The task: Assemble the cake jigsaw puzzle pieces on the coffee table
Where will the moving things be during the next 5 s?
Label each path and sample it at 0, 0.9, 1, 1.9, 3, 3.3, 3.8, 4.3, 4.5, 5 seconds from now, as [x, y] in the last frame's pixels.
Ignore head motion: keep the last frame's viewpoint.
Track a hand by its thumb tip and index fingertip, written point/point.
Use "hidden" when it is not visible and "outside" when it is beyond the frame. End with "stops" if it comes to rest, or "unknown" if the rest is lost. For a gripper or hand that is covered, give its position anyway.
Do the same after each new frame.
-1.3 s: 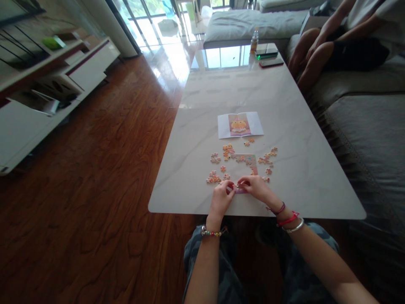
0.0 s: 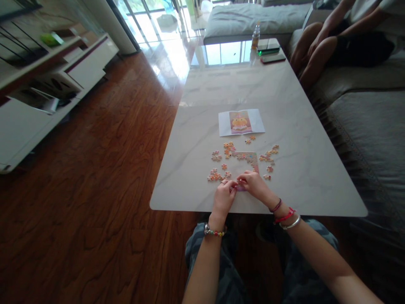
left hand: [234, 188]/[238, 186] [236, 189]/[237, 186] [236, 189]/[237, 186] [235, 189]/[237, 186] [239, 156]/[239, 155] [226, 144]/[225, 143] [213, 151]/[214, 150] [204, 158]/[206, 156] [204, 159]/[207, 156] [214, 155]/[215, 154]
right hand: [240, 182]/[237, 183] [242, 181]/[242, 182] [242, 181]/[243, 183] [240, 182]/[240, 184] [278, 153]/[276, 156] [271, 147]/[269, 149] [237, 149]/[235, 148] [231, 149]/[231, 149] [237, 150]/[237, 150] [274, 156]/[274, 156]

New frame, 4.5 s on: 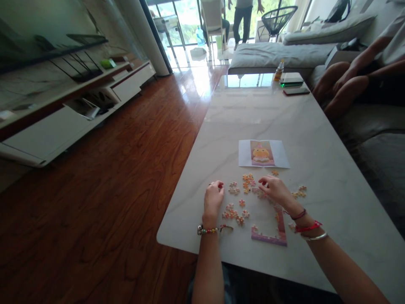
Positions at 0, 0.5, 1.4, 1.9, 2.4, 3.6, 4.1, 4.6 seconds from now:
small orange jigsaw piece: hidden hidden hidden hidden hidden hidden [299, 200] [285, 223]
left hand: [222, 189]/[225, 186] [233, 188]/[234, 186] [243, 199]/[243, 197] [240, 199]/[241, 196] [242, 197]/[241, 194] [234, 196]/[232, 194] [234, 199]/[233, 197] [252, 210]/[251, 205]
right hand: [259, 186]/[258, 185] [304, 200]/[303, 200] [299, 200]/[296, 196] [297, 200]/[294, 195] [305, 199]/[300, 196] [296, 203]/[290, 200] [301, 203]/[297, 198] [288, 226]/[287, 226]

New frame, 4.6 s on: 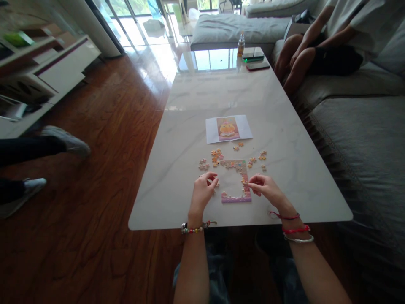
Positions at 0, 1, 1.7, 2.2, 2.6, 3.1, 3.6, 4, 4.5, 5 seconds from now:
small orange jigsaw piece: [246, 184] [245, 188] [238, 188] [208, 184] [211, 186] hidden hidden hidden hidden hidden
left hand: [218, 180]/[218, 177] [245, 190]/[245, 188] [239, 189]/[238, 189] [207, 185]/[208, 184] [210, 189]/[213, 189] [204, 184]/[207, 183] [227, 180]/[228, 181] [207, 171]/[207, 170] [195, 176]/[193, 177] [196, 178]/[195, 178]
right hand: [247, 186]/[248, 187] [248, 190]/[245, 190] [253, 185]/[251, 185] [251, 181]/[248, 180] [246, 179]/[244, 178] [245, 179]/[243, 178] [235, 181]/[232, 175] [260, 169]/[258, 171] [259, 166]/[258, 168] [251, 168]/[248, 163]

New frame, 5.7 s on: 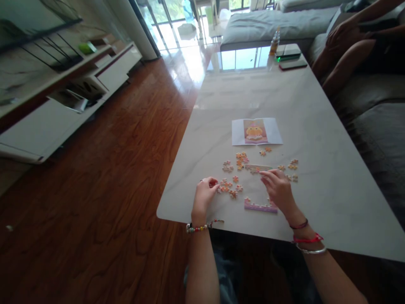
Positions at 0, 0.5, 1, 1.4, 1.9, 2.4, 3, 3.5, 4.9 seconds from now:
small pink and cream jigsaw piece: [234, 195] [231, 195] [242, 188] [250, 187] [256, 193] [253, 199] [256, 197] [258, 200] hidden
left hand: [219, 186]/[219, 185] [219, 192]/[218, 190] [228, 190]/[229, 187] [233, 192]/[234, 191] [244, 196]/[246, 193] [245, 199]/[247, 198] [247, 200]/[246, 200] [244, 198]/[244, 198] [258, 203]/[254, 201]
right hand: [262, 179]/[258, 175] [234, 197]/[233, 198] [243, 190]/[243, 189] [252, 188]/[253, 189] [257, 195]/[255, 194] [255, 200]/[251, 198] [258, 197]/[254, 196] [259, 197]/[255, 197] [260, 201]/[259, 203]

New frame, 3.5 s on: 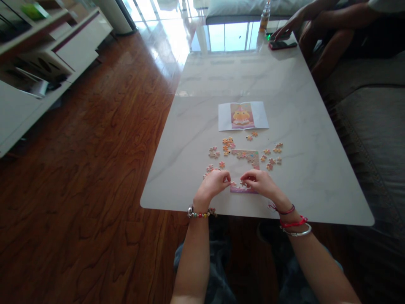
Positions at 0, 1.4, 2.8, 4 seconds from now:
left hand: [230, 183]/[230, 183] [243, 187]/[240, 185] [246, 190]/[239, 183] [208, 173]/[203, 169]
right hand: [244, 181]/[240, 182] [246, 185]/[244, 187] [247, 186]/[242, 185] [257, 165]/[255, 166]

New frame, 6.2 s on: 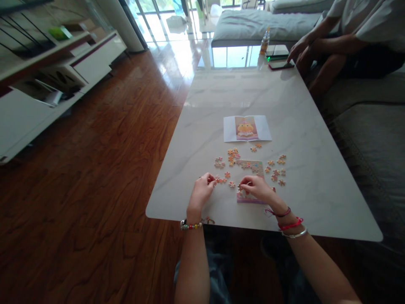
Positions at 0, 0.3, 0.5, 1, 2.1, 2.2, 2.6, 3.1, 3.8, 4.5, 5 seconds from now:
left hand: [215, 182]/[217, 183] [215, 183]/[217, 183] [213, 182]/[215, 183] [212, 182]/[215, 183] [226, 137]/[226, 140] [229, 137]/[228, 140] [227, 145]/[226, 148] [213, 198]/[215, 200] [225, 194]/[226, 190] [220, 193]/[220, 195] [206, 196]/[206, 191]
right hand: [241, 186]/[239, 189] [240, 186]/[237, 187] [239, 188]/[235, 189] [238, 187]/[234, 189] [245, 142]/[243, 145] [246, 142]/[244, 145] [241, 158]/[240, 160] [231, 192]/[230, 186] [242, 191]/[239, 185] [230, 194]/[228, 193] [272, 197]/[269, 195]

